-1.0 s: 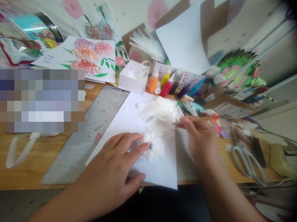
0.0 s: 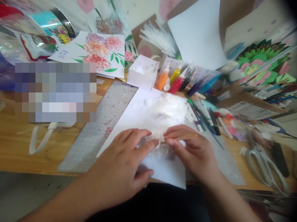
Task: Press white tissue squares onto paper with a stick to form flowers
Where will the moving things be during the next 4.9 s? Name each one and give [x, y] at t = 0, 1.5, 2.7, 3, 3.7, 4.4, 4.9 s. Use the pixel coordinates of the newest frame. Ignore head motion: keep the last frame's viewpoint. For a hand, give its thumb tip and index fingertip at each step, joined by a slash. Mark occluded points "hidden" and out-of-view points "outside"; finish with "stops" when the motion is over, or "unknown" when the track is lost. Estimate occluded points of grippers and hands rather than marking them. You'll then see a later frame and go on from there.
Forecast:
flat wooden stick: [179, 139] [186, 154] [201, 125] [187, 123] [189, 131] [179, 141] [187, 146]
white tissue square: hidden hidden [173, 124] [166, 122] [163, 142] [158, 139] hidden
right hand: [167, 139]/[164, 144] [172, 150]/[167, 151] [190, 125]/[185, 125] [178, 122]/[174, 122] [179, 132]/[176, 134] [167, 141]/[164, 146] [179, 145]/[174, 144]

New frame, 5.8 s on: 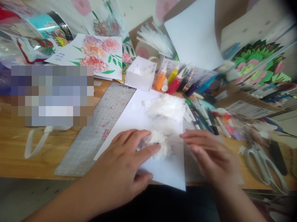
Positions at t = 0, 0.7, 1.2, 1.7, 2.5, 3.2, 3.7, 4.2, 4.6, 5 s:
flat wooden stick: [200, 142] [188, 123] [191, 153] [191, 143] [173, 146] [180, 149] [204, 131] [185, 130] [183, 128] [194, 142]
white tissue square: hidden [164, 125] [159, 139] [159, 141] [157, 144] hidden hidden hidden hidden hidden
white tissue square: hidden hidden hidden hidden hidden hidden hidden [167, 126] [165, 128] [163, 142]
left hand: [144, 168]/[160, 148] [145, 169]/[160, 152] [150, 172]/[162, 153] [150, 172]/[160, 155] [150, 172]/[161, 153] [149, 170]/[160, 149] [148, 169]/[158, 151] [152, 174]/[164, 152] [153, 173]/[162, 148] [152, 174]/[161, 152]
right hand: [188, 145]/[182, 142] [180, 124]/[176, 126] [176, 152]/[172, 150] [186, 145]/[179, 145] [164, 145]/[161, 146] [168, 147]/[163, 148] [193, 129]/[190, 129] [177, 130]/[175, 134] [177, 128]/[173, 131] [182, 142]/[177, 140]

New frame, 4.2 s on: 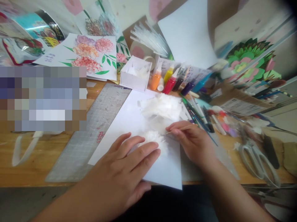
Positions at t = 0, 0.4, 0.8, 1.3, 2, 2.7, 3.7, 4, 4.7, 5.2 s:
flat wooden stick: [180, 129] [178, 128] [188, 142] [187, 142] [175, 137] [184, 127] [172, 149] [181, 146] [190, 147] [184, 132]
white tissue square: [162, 126] [161, 128] [158, 143] [152, 149] [154, 150] [158, 149] [155, 149] hidden hidden hidden
left hand: [149, 175]/[160, 153] [149, 174]/[158, 149] [149, 175]/[157, 152] [146, 175]/[152, 158] [147, 177]/[156, 156] [147, 176]/[155, 157] [146, 175]/[157, 154] [148, 177]/[157, 155] [151, 177]/[159, 152] [149, 175]/[158, 154]
right hand: [173, 129]/[170, 134] [172, 128]/[169, 131] [177, 142]/[172, 140] [183, 143]/[177, 142] [167, 138]/[162, 144] [173, 128]/[171, 130] [162, 147]/[158, 148] [171, 145]/[167, 143] [179, 144]/[174, 144] [174, 133]/[172, 136]

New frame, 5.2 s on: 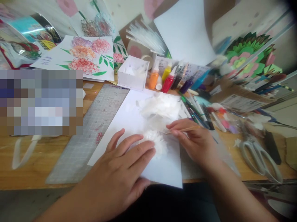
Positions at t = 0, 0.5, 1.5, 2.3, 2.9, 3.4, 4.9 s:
flat wooden stick: [182, 131] [196, 138] [168, 146] [172, 146] [175, 133] [174, 152] [161, 143]
left hand: [148, 174]/[157, 153] [148, 173]/[156, 154] [145, 173]/[157, 153] [146, 176]/[158, 157] [147, 175]/[157, 159] [152, 180]/[158, 157] [142, 170]/[150, 156]
right hand: [172, 131]/[170, 134] [180, 139]/[174, 137] [161, 145]/[157, 145] [163, 147]/[159, 147] [167, 134]/[164, 136] [163, 154]/[158, 155] [160, 141]/[160, 148]

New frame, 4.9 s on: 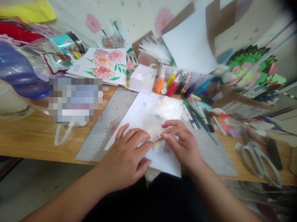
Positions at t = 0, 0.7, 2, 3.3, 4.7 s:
flat wooden stick: [165, 136] [168, 131] [170, 136] [207, 131] [212, 146]
left hand: [148, 157]/[155, 147] [154, 159]/[160, 146] [152, 161]/[157, 148] [147, 155]/[155, 139] [154, 158]/[160, 140]
right hand: [164, 134]/[164, 140] [166, 129]/[165, 134] [165, 139]/[159, 140] [204, 128]/[196, 131] [203, 145]/[199, 149]

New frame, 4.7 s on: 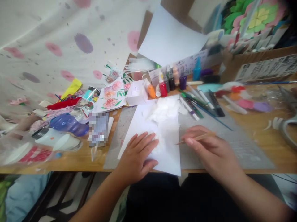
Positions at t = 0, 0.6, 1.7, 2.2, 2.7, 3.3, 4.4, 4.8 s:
flat wooden stick: [196, 138] [173, 139] [169, 143] [169, 142] [168, 141] [171, 140] [170, 123] [172, 120]
left hand: [155, 161]/[158, 142] [152, 158]/[156, 141] [152, 158]/[156, 141] [151, 158]/[156, 142] [150, 159]/[157, 146] [150, 157]/[156, 148] [146, 157]/[156, 148] [147, 158]/[157, 148]
right hand: [186, 140]/[183, 144] [164, 141]/[162, 141] [165, 146]/[157, 141] [164, 145]/[157, 140] [163, 144]/[155, 139] [164, 141]/[160, 139] [165, 124]/[163, 127] [166, 124]/[163, 125]

